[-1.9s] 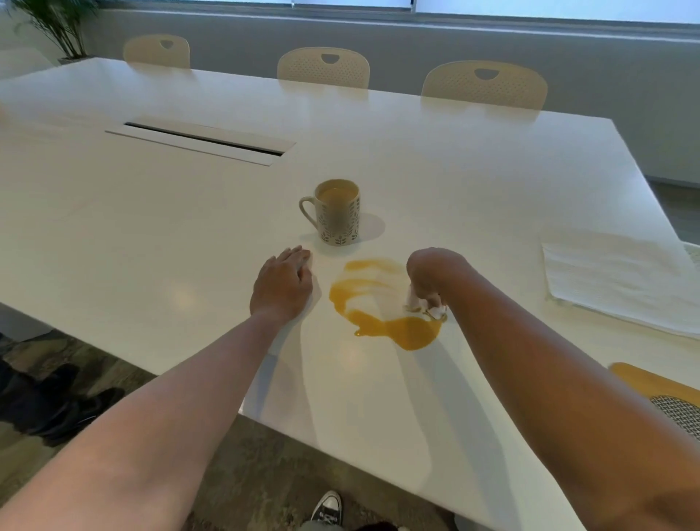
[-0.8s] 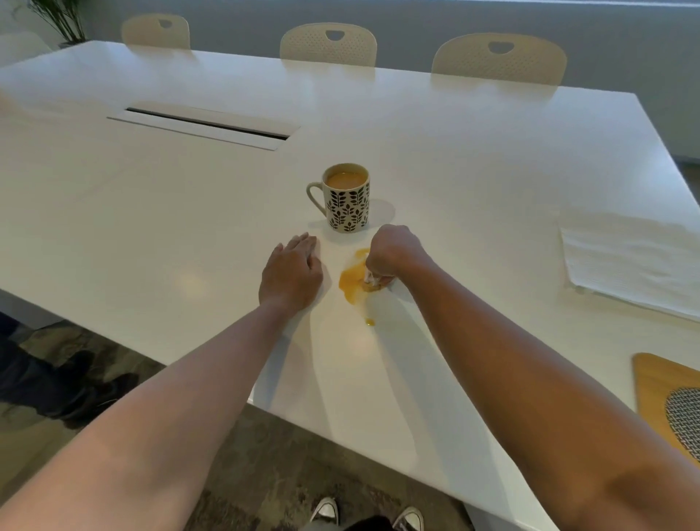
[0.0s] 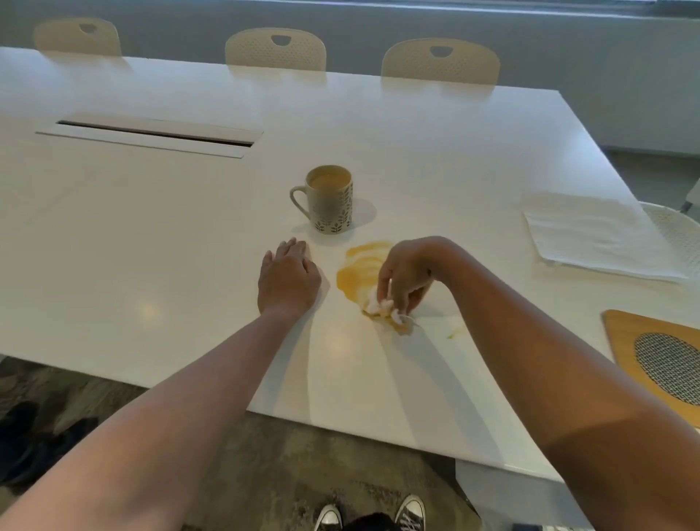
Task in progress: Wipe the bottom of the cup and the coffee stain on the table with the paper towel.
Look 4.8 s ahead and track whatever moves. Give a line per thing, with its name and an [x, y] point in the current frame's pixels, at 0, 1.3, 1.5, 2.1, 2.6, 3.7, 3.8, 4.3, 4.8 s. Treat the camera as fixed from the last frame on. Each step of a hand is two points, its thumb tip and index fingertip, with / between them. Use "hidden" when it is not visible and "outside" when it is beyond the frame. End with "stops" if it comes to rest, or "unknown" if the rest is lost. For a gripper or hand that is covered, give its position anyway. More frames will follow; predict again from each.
crumpled coffee-stained paper towel: [388, 312] [388, 312] [378, 280] [398, 267] [399, 280] [404, 282] [412, 274] [464, 258] [521, 248]
left hand: [301, 259]/[299, 241] [303, 258]/[300, 241] [302, 259]/[300, 241] [304, 259]/[299, 242] [305, 258]/[300, 242] [313, 261]/[312, 244] [317, 261]/[317, 241] [379, 257]/[386, 245] [474, 249]/[472, 252]
right hand: [406, 312]/[386, 301] [407, 318]/[395, 301] [396, 280]/[386, 272] [424, 264]/[420, 267] [411, 270]/[400, 269] [411, 277]/[411, 269] [420, 274]/[418, 263] [460, 268]/[465, 257] [513, 254]/[522, 248]

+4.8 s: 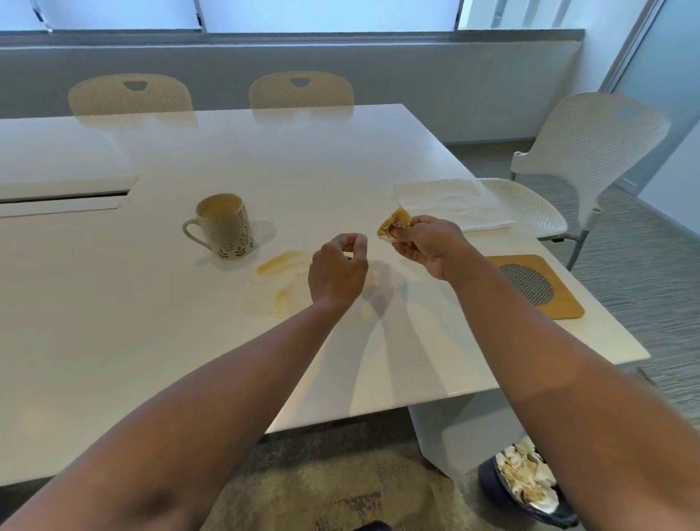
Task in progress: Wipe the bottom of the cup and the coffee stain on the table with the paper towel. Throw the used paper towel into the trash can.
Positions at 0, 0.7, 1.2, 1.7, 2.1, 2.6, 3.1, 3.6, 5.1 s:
crumpled coffee-stained paper towel: [394, 224] [493, 221] [604, 239] [695, 267] outside outside [665, 417] hidden hidden
left hand: [360, 235]/[361, 238] [481, 227]/[470, 227] [585, 245]/[573, 240] [668, 273]/[661, 269] outside outside/[693, 385] [666, 411]/[636, 399] [694, 388]/[670, 372] [575, 216]/[563, 200]
right hand: [390, 231]/[395, 225] [485, 227]/[495, 222] [590, 248]/[605, 238] [676, 275]/[697, 270] outside outside [694, 429]/outside outside [607, 234]/[615, 218]

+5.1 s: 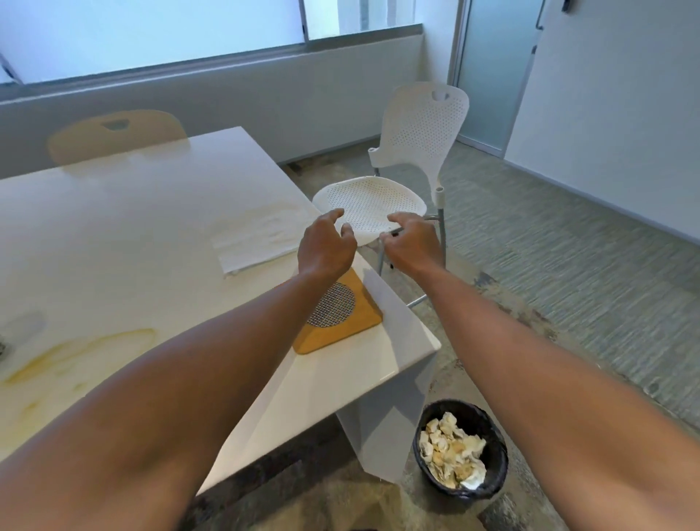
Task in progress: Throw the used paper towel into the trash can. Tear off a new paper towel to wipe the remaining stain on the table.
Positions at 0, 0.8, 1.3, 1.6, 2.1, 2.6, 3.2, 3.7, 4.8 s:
white paper towel sheet: [260, 238] [260, 238] [265, 230] [263, 230] [250, 232] [239, 242] [219, 265] [197, 290] [179, 296]
left hand: [349, 222]/[341, 207] [258, 247]/[249, 234] [262, 260]/[253, 246] [245, 251]/[247, 250] [214, 215]/[192, 227] [212, 231]/[225, 231] [193, 262]/[192, 247] [143, 295]/[158, 284] outside
right hand: [383, 232]/[391, 213] [287, 232]/[291, 216] [271, 254]/[274, 237] [265, 258]/[270, 241] [245, 228]/[244, 231] [235, 231]/[234, 232] [209, 261]/[211, 240] [159, 235]/[177, 261] [134, 323]/[141, 315]

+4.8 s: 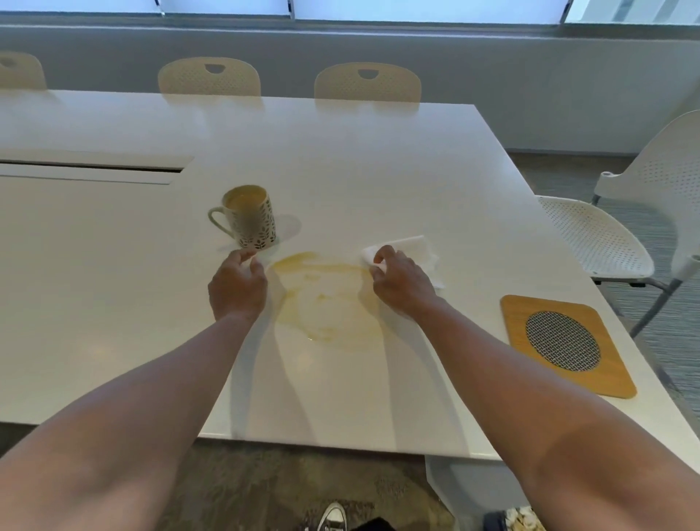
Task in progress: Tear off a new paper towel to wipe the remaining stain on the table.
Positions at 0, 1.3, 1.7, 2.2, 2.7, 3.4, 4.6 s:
white paper towel sheet: [407, 258] [289, 255] [288, 279] [293, 252] [267, 305] [309, 259] [391, 306]
left hand: [254, 259]/[254, 250] [231, 271]/[234, 253] [232, 271]/[235, 252] [230, 270]/[237, 255] [231, 272]/[237, 258] stops
right hand: [375, 267]/[377, 261] [293, 257]/[294, 251] [287, 276]/[281, 272] [296, 252]/[301, 248] [276, 298]/[261, 299] [308, 260]/[314, 260] [388, 295]/[387, 300]

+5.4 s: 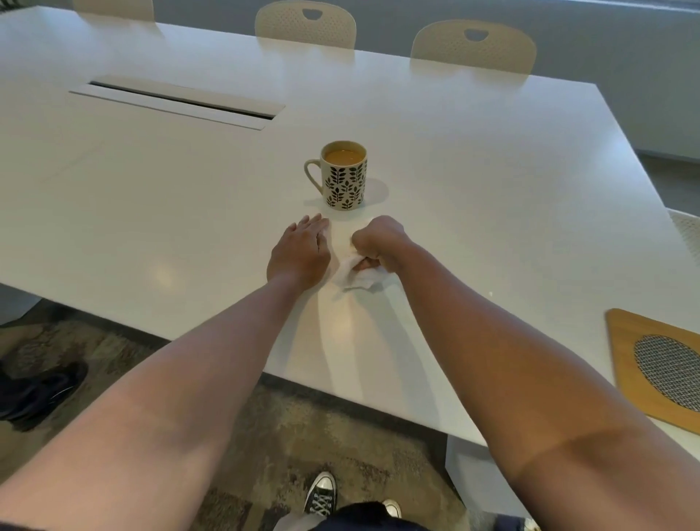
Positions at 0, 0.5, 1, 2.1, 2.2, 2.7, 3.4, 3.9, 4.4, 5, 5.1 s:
white paper towel sheet: [364, 275] [396, 225] [368, 249] [490, 307] [485, 313] [388, 313] [341, 258] [351, 228] [416, 226] [469, 271] [479, 281]
right hand: [360, 243]/[360, 245] [398, 213]/[394, 205] [381, 247]/[372, 238] [485, 289]/[483, 287] [478, 297]/[478, 290] [394, 296]/[393, 302] [348, 241]/[346, 241] [363, 215]/[358, 212] [432, 212]/[427, 206] [466, 257]/[470, 251] [472, 267]/[481, 261]

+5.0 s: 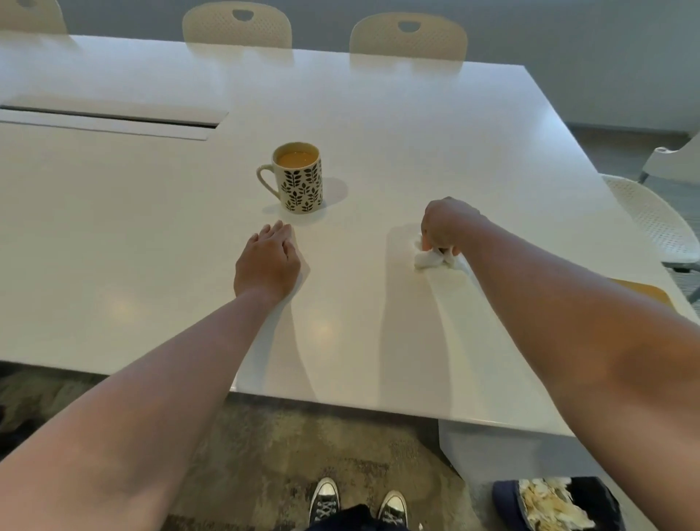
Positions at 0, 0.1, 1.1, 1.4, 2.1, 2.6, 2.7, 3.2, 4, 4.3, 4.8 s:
white paper towel sheet: [434, 257] [445, 265] [379, 253] [389, 252] [388, 259] [377, 243] [377, 245] [367, 236] [301, 238] [292, 254] [310, 283]
left hand: [283, 241]/[287, 225] [284, 241]/[288, 226] [282, 241]/[287, 226] [282, 241]/[286, 226] [283, 240]/[288, 227] [283, 240]/[288, 226] [282, 240]/[287, 225] [281, 240]/[286, 225] [261, 234]/[265, 223] [263, 248]/[265, 229] [269, 259]/[265, 232]
right hand: [430, 243]/[433, 238] [436, 253]/[444, 245] [396, 244]/[397, 249] [399, 238]/[395, 240] [402, 253]/[399, 257] [404, 232]/[392, 234] [402, 229]/[389, 234] [371, 243]/[378, 226] [310, 236]/[297, 230] [301, 250]/[286, 251] [308, 272]/[300, 268]

